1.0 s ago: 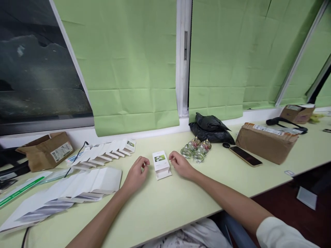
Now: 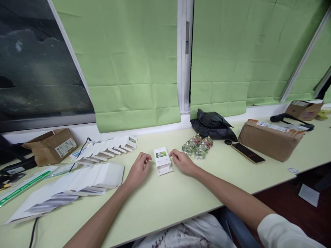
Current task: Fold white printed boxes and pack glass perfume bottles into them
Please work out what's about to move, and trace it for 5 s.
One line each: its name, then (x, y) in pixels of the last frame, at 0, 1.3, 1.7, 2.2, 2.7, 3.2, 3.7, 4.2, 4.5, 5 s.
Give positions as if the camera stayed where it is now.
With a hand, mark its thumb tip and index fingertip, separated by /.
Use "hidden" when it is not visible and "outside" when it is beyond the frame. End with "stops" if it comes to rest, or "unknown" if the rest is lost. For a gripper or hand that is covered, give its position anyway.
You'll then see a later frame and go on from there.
plain white cardboard insert: (113, 174) (113, 174) (113, 174) (113, 174) (113, 174) (113, 174) (113, 174) (126, 175) (133, 171) (127, 170)
left hand: (148, 162)/(151, 161) (154, 165)/(156, 163) (150, 165)/(152, 163) (155, 166)/(158, 158) (155, 167)/(159, 156) (152, 164)/(154, 157) (151, 165)/(154, 159) (132, 183)/(127, 171) (142, 175)/(136, 166) (131, 167)/(130, 162)
right hand: (174, 157)/(170, 158) (173, 160)/(169, 161) (171, 165)/(166, 163) (170, 164)/(166, 160) (169, 165)/(167, 160) (167, 170)/(169, 169) (170, 163)/(167, 163) (170, 163)/(169, 166) (170, 161)/(169, 164) (171, 162)/(169, 162)

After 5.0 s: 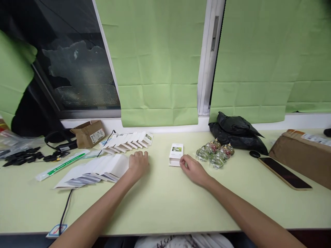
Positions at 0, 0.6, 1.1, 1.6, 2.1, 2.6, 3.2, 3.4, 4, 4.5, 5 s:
left hand: (145, 162)/(145, 157) (170, 164)/(176, 157) (171, 164)/(175, 160) (174, 168)/(176, 160) (173, 166)/(176, 158) (172, 164)/(177, 157) (172, 162)/(177, 159) (172, 162)/(177, 158) (171, 159)/(168, 148) (176, 164)/(165, 145) (174, 161)/(173, 156)
right hand: (183, 164)/(181, 164) (183, 163)/(178, 160) (182, 168)/(180, 165) (183, 166)/(179, 165) (183, 165)/(179, 165) (183, 164)/(180, 165) (182, 161)/(178, 160) (182, 161)/(178, 161) (184, 156)/(185, 147) (183, 157)/(185, 149) (183, 158)/(181, 150)

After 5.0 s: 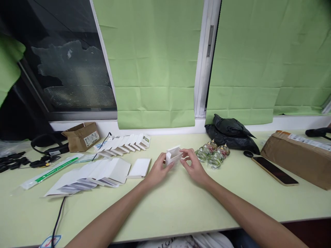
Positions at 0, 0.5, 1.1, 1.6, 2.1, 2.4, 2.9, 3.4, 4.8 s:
white printed perfume box: (174, 156) (175, 159) (176, 157) (178, 157) (178, 153) (178, 152) (180, 149) stops
plain white cardboard insert: (140, 168) (140, 168) (140, 168) (140, 168) (144, 165) (152, 162) (167, 158) (172, 162) (171, 160)
left hand: (173, 163)/(172, 158) (171, 161)/(167, 151) (171, 160)/(169, 153) (169, 160)/(165, 147) (153, 164)/(153, 155) (156, 163)/(152, 153) (172, 162)/(158, 144) (173, 164)/(167, 160) (167, 155)/(167, 152)
right hand: (182, 160)/(180, 152) (184, 156)/(183, 152) (185, 157)/(183, 150) (182, 160)/(186, 147) (181, 161)/(182, 152) (182, 162)/(183, 151) (179, 165)/(178, 163) (178, 169)/(176, 163) (180, 164)/(177, 154)

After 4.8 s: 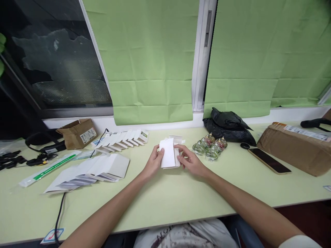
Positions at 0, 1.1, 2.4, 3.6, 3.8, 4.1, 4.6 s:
left hand: (165, 149)/(165, 146) (160, 145)/(166, 144) (180, 166)/(177, 156) (169, 152)/(167, 161) (170, 152)/(166, 161) (171, 154)/(169, 160) (170, 153)/(169, 160)
right hand: (178, 157)/(175, 148) (175, 166)/(180, 152) (178, 158)/(178, 154) (178, 156)/(180, 162) (178, 158)/(182, 164) (179, 159)/(183, 163) (178, 158)/(178, 164)

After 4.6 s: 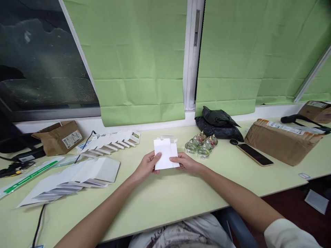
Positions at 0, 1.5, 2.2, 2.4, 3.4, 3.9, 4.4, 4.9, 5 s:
white printed perfume box: (168, 140) (168, 140) (168, 140) (168, 140) (168, 140) (168, 140) (162, 153) stops
plain white cardboard insert: (166, 154) (164, 152) (168, 152) (168, 151) (167, 153) (178, 138) (175, 140) (174, 143) (173, 144)
left hand: (162, 154)/(161, 161) (167, 159)/(162, 149) (165, 158)/(167, 154) (164, 157)/(167, 156) (164, 158)/(166, 156) (166, 154)/(155, 139) (161, 154)/(163, 149) (159, 155)/(162, 146) (159, 155)/(162, 147)
right hand: (170, 158)/(171, 164) (174, 153)/(170, 150) (174, 151)/(172, 149) (175, 150)/(173, 147) (174, 152)/(176, 148) (184, 141)/(188, 137) (183, 143)/(187, 139) (181, 144)/(184, 141) (181, 145)/(182, 142)

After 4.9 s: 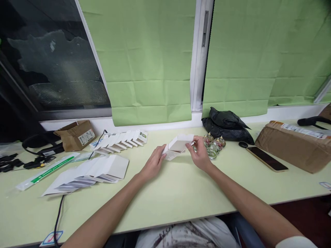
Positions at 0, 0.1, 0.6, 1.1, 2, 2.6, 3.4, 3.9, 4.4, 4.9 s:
white printed perfume box: (172, 154) (172, 154) (172, 154) (172, 155) (173, 154) (174, 154) (176, 158) (178, 159) (177, 162) (173, 163)
plain white cardboard insert: (180, 143) (180, 145) (180, 145) (178, 146) (179, 145) (179, 144) (177, 146) (176, 147) (174, 150) (174, 151)
left hand: (165, 154)/(168, 146) (165, 155)/(168, 147) (166, 156)/(167, 148) (167, 157)/(168, 150) (167, 157)/(170, 150) (167, 158)/(169, 146) (170, 159)/(167, 145) (171, 160)/(166, 144) (171, 159)/(168, 149) (171, 159)/(168, 156)
right hand: (188, 145)/(190, 142) (187, 146)/(189, 143) (187, 147)/(189, 143) (186, 148)/(188, 142) (187, 146)/(189, 140) (187, 146)/(190, 141) (185, 148)/(183, 141) (186, 148)/(181, 141) (184, 151)/(181, 148) (182, 152)/(182, 153)

